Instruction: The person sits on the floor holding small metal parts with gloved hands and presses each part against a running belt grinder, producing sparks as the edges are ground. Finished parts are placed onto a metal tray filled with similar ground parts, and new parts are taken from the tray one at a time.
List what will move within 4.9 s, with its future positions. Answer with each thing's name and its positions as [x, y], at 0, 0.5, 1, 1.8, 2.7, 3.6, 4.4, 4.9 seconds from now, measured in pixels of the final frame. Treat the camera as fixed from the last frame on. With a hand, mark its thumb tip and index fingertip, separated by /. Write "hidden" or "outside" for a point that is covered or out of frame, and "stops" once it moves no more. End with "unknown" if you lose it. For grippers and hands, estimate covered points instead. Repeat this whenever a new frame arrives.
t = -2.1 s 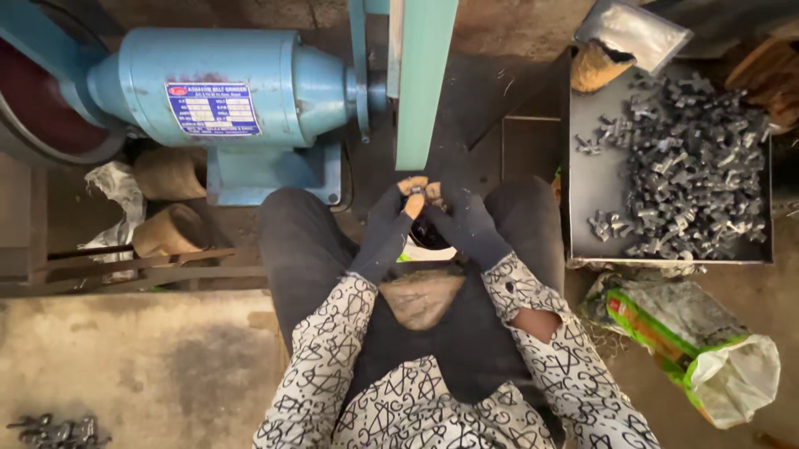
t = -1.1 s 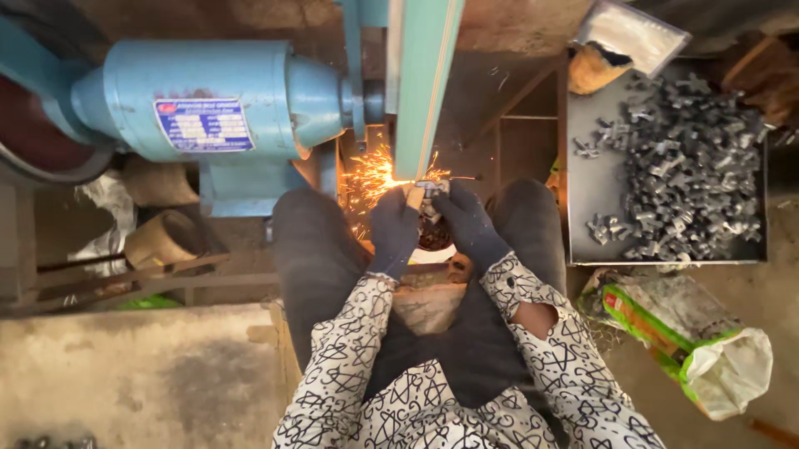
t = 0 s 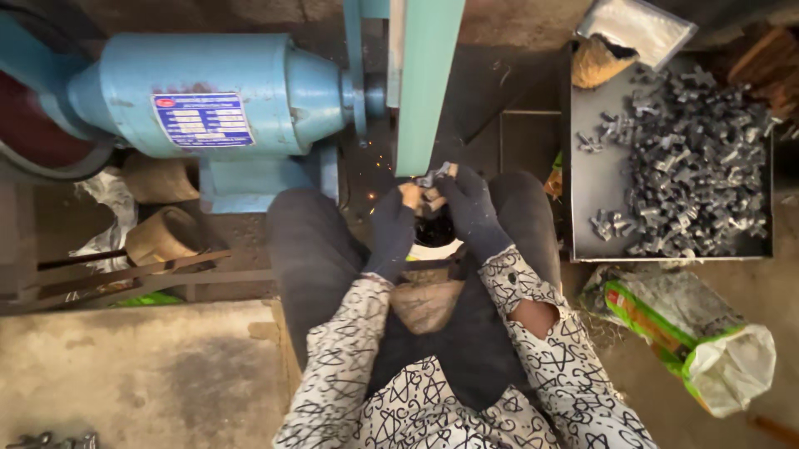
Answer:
small cross-shaped metal part: [589, 143] [506, 175] [425, 207] [414, 186] [426, 181] [431, 192] [416, 191] [432, 184]
left hand: [414, 187]/[417, 186] [449, 249]/[439, 245] [404, 196]/[412, 195] [402, 190]/[408, 183] [410, 191]/[411, 188] [411, 196]/[416, 187] [402, 192]/[409, 185] [416, 188]/[417, 192]
right hand: [434, 178]/[428, 180] [576, 149]/[581, 133] [438, 218]/[435, 196] [409, 200]/[413, 205] [422, 194]/[416, 191] [425, 202]/[417, 194] [422, 196]/[415, 198] [439, 193]/[436, 190]

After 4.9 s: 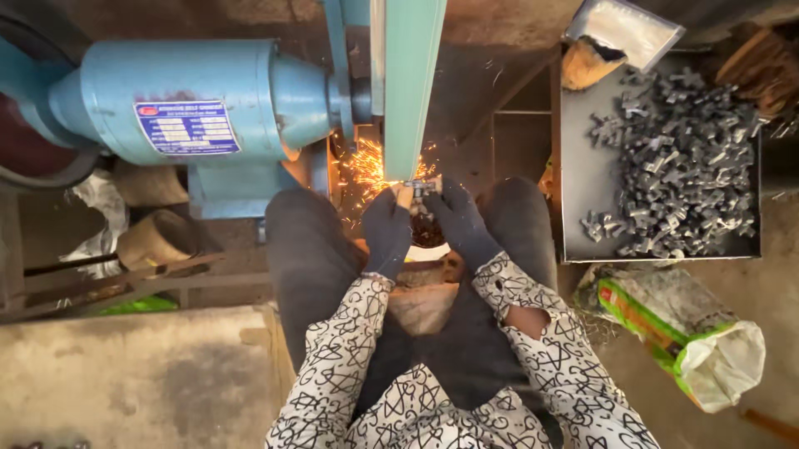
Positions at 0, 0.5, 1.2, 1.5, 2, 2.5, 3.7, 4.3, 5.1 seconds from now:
small cross-shaped metal part: [602, 130] [602, 130] [602, 130] [602, 130] [495, 173] [396, 214] [409, 188] [418, 185] [410, 187]
left hand: [407, 191]/[407, 195] [400, 204]/[403, 194] [407, 196]/[411, 193] [411, 190]/[415, 194] [446, 260]/[441, 247] [391, 188]/[402, 187] [397, 200]/[405, 194] [406, 198]/[409, 192] [397, 188]/[403, 188]
right hand: [429, 196]/[426, 193] [424, 212]/[425, 192] [421, 184]/[418, 182] [435, 182]/[431, 184] [587, 136]/[605, 122] [425, 219]/[428, 202] [410, 204]/[406, 202] [416, 204]/[417, 200] [417, 195]/[418, 194]

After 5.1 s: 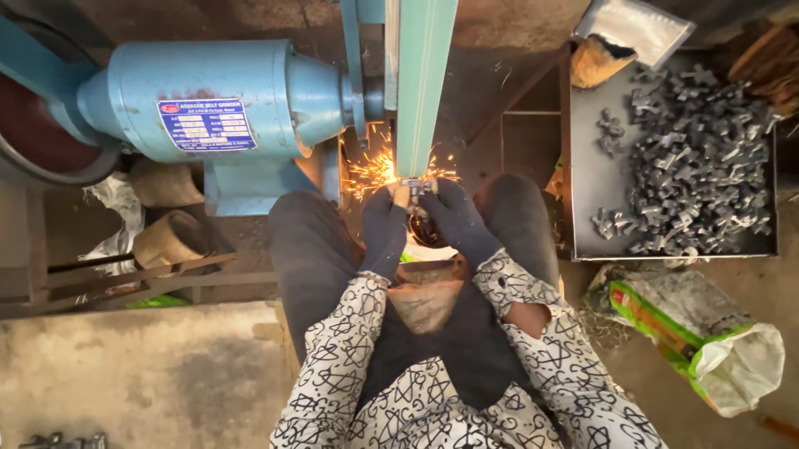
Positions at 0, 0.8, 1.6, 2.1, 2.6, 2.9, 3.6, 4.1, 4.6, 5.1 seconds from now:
small cross-shaped metal part: [419, 187] [429, 196] [440, 187] hidden hidden hidden hidden hidden hidden hidden
small cross-shaped metal part: [608, 123] [608, 123] [608, 123] [508, 166] [413, 207] [413, 184] [424, 182] [417, 194] [417, 179] [436, 191]
left hand: [407, 187]/[413, 188] [410, 200]/[405, 187] [429, 201]/[428, 203] [445, 218]/[447, 220] [402, 199]/[409, 192] [404, 190]/[413, 188] [412, 192]/[414, 196] [416, 199]/[417, 186] [404, 184]/[409, 182] [431, 203]/[425, 188]
right hand: [426, 194]/[427, 193] [428, 202]/[425, 202] [464, 186]/[465, 172] [536, 154]/[534, 135] [406, 218]/[406, 225] [410, 200]/[407, 200] [426, 194]/[418, 195] [424, 211]/[420, 195] [423, 189]/[420, 192] [447, 202]/[434, 196]

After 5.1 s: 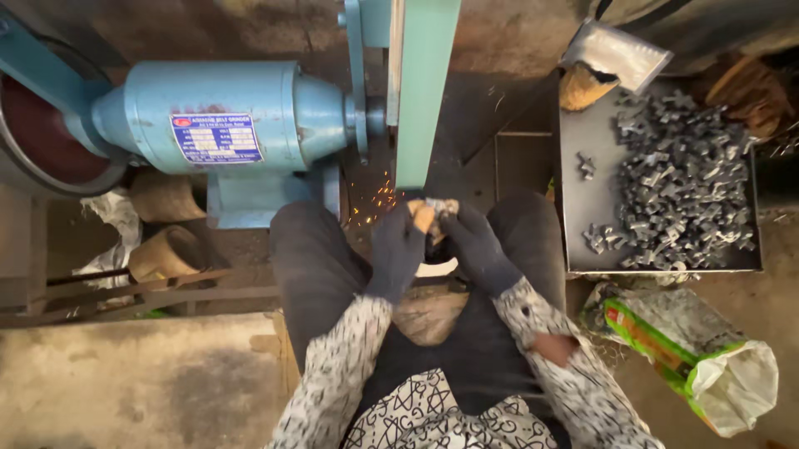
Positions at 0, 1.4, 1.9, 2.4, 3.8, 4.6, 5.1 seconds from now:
small cross-shaped metal part: [433, 207] [436, 216] [409, 203] [411, 203] [415, 198] [423, 215] [420, 199]
left hand: [428, 218]/[423, 204] [421, 220]/[425, 220] [398, 205]/[403, 206] [401, 209]/[405, 203] [401, 200]/[403, 200] [412, 214]/[415, 205] [406, 207]/[408, 201]
right hand: [444, 217]/[432, 212] [429, 241]/[429, 250] [403, 217]/[403, 224] [408, 221]/[408, 222] [418, 210]/[413, 212] [437, 220]/[437, 196] [426, 205]/[424, 208]

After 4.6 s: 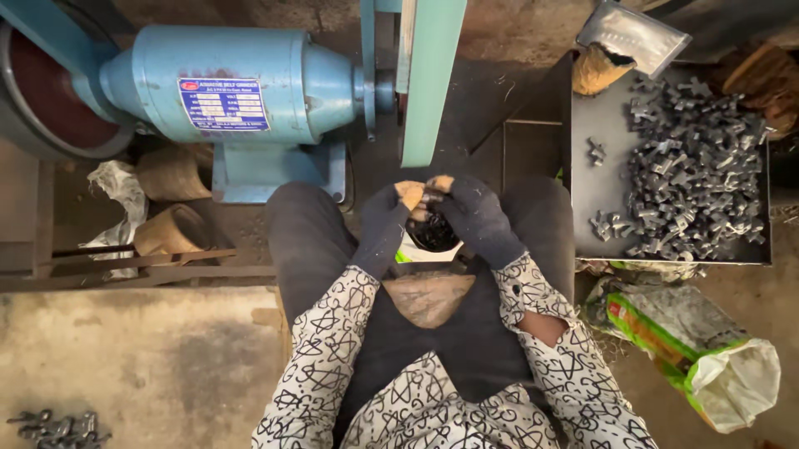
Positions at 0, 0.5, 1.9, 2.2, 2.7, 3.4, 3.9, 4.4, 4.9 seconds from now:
small cross-shaped metal part: [595, 151] [595, 151] [477, 170] [402, 206] [419, 181] [428, 185] [427, 181] [422, 180] [437, 183]
left hand: [417, 196]/[420, 188] [411, 188]/[413, 183] [429, 196]/[449, 207] [394, 189]/[401, 184] [408, 191]/[415, 187] [414, 193]/[413, 188] [417, 195]/[418, 189] [408, 182]/[416, 182] [420, 193]/[419, 188]
right hand: [442, 202]/[443, 178] [432, 187]/[430, 190] [476, 178]/[493, 153] [411, 230]/[411, 211] [416, 198]/[417, 206] [426, 199]/[422, 193] [432, 195]/[428, 185] [425, 189]/[421, 193] [443, 193]/[437, 187]

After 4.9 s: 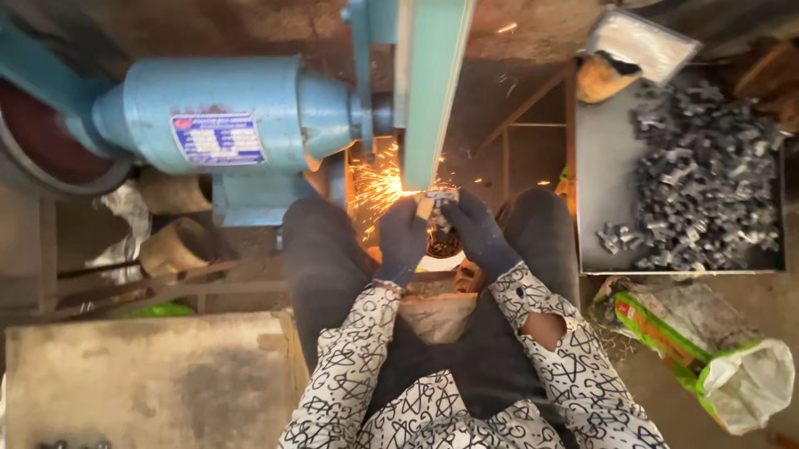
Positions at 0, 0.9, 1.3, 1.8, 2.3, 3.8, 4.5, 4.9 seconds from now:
small cross-shaped metal part: [611, 237] [611, 237] [611, 237] [536, 234] [452, 231] [429, 196] [423, 209] [424, 197]
left hand: [423, 208]/[421, 202] [416, 199]/[412, 198] [424, 200]/[425, 201] [451, 256]/[443, 246] [424, 216]/[440, 225] [419, 203]/[419, 205] [415, 207]/[421, 199] [412, 201]/[418, 204]
right hand: [445, 208]/[439, 201] [433, 198]/[429, 198] [451, 194]/[441, 193] [609, 225]/[629, 211] [454, 235]/[455, 200] [431, 210]/[425, 210] [427, 215]/[419, 216] [433, 207]/[432, 203]

